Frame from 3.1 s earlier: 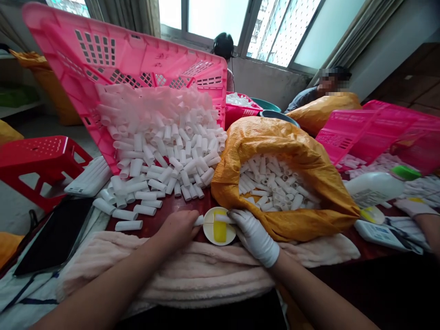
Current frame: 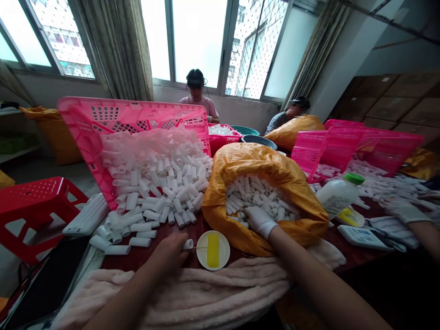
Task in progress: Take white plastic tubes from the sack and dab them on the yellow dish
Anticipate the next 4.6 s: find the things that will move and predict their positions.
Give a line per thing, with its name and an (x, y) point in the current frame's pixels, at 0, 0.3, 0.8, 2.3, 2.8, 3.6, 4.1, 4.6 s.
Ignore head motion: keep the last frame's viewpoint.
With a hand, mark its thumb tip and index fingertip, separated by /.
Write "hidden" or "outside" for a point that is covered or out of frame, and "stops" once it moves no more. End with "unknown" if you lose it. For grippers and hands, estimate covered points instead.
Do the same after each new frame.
white plastic tube cap: (188, 244) (190, 246) (191, 247) (210, 290) hidden hidden hidden hidden
white plastic tube: hidden (222, 227) (215, 243) hidden hidden hidden hidden hidden
white plastic tube cap: (118, 250) (118, 250) (118, 250) (118, 250) (144, 245) (186, 238) (193, 243) (194, 243)
white plastic tube: hidden hidden hidden hidden hidden hidden (216, 234) (213, 248)
left hand: (186, 249)/(188, 248) (185, 251)/(188, 252) (186, 249)/(188, 251) (221, 315)/(225, 303) (138, 249)/(142, 250) (183, 244)/(182, 246) (196, 247)/(191, 248) (196, 246)/(190, 248)
right hand: (244, 215)/(241, 214) (228, 227)/(221, 218) (226, 245)/(217, 240) (213, 279)/(215, 289) unknown

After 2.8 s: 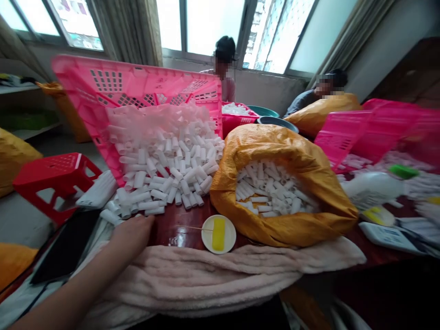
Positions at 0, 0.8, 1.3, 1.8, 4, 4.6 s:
white plastic tube cap: (150, 223) (191, 220) (199, 225) (200, 225) hidden hidden
white plastic tube: hidden hidden (222, 219) (219, 232) hidden hidden
white plastic tube cap: hidden hidden hidden hidden (191, 216) (198, 224)
left hand: (145, 225)/(149, 226) (189, 225)/(188, 226) (202, 228)/(196, 229) (201, 228)/(196, 229) (187, 221)/(191, 218) (199, 229)/(195, 231)

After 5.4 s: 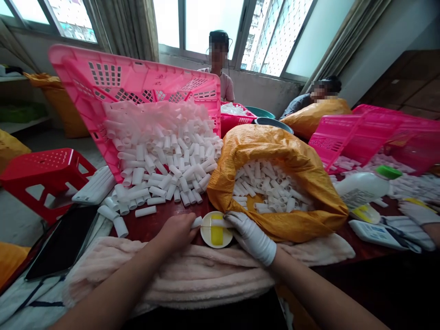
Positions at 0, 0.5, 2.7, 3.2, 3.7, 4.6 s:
white plastic tube: (220, 223) (219, 234) hidden hidden hidden hidden
white plastic tube cap: (145, 212) (145, 212) (195, 212) (200, 218) stops
white plastic tube: hidden hidden hidden (228, 218) (219, 221) (216, 241)
left hand: (198, 226)/(194, 226) (199, 225)/(193, 226) (191, 217)/(194, 206) (201, 223)/(196, 224) stops
right hand: (230, 226)/(221, 220) (231, 238)/(221, 234) unknown

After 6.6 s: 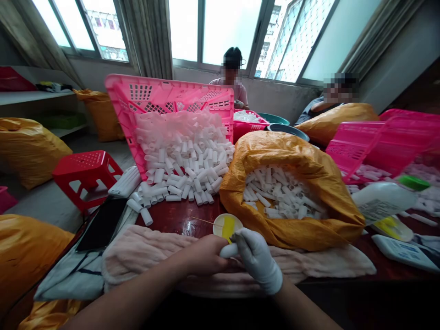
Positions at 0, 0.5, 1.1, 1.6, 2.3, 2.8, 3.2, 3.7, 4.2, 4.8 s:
white plastic tube cap: (146, 216) (175, 218) (210, 220) (210, 223) (205, 217) (205, 213) (209, 219) stops
white plastic tube: hidden hidden hidden (246, 223) (242, 218) (239, 218) (238, 210) (230, 209) stops

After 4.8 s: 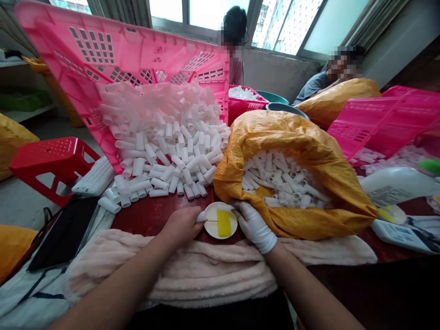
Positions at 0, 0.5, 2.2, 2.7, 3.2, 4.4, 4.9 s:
white plastic tube cap: (109, 205) (109, 205) hidden (197, 216) (200, 217) stops
white plastic tube: hidden hidden (290, 199) (247, 192) (223, 208) (226, 209) (218, 214)
right hand: (234, 210)/(227, 206) (236, 210)/(230, 208) (295, 211)/(287, 205) (252, 193)/(251, 190) (233, 210)/(226, 206) (235, 211)/(230, 209) (234, 213)/(231, 205)

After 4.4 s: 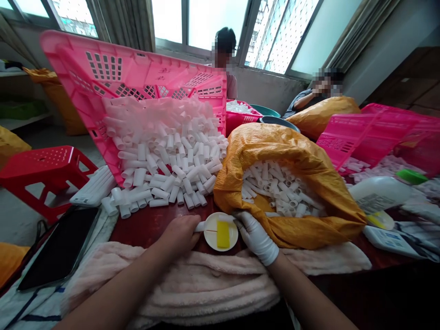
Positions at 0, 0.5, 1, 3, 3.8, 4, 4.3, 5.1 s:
white plastic tube cap: (200, 226) (200, 227) (209, 237) hidden hidden hidden hidden hidden
white plastic tube: (226, 218) (220, 223) (219, 235) hidden hidden hidden hidden hidden
left hand: (198, 231)/(197, 233) (196, 230)/(199, 229) (205, 244)/(201, 240) (201, 230)/(196, 230) stops
right hand: (235, 220)/(230, 218) (235, 222)/(232, 214) (215, 218)/(216, 232) (227, 212)/(223, 213) (230, 219)/(223, 214) (231, 222)/(225, 218) (232, 221)/(227, 218) (234, 223)/(230, 215)

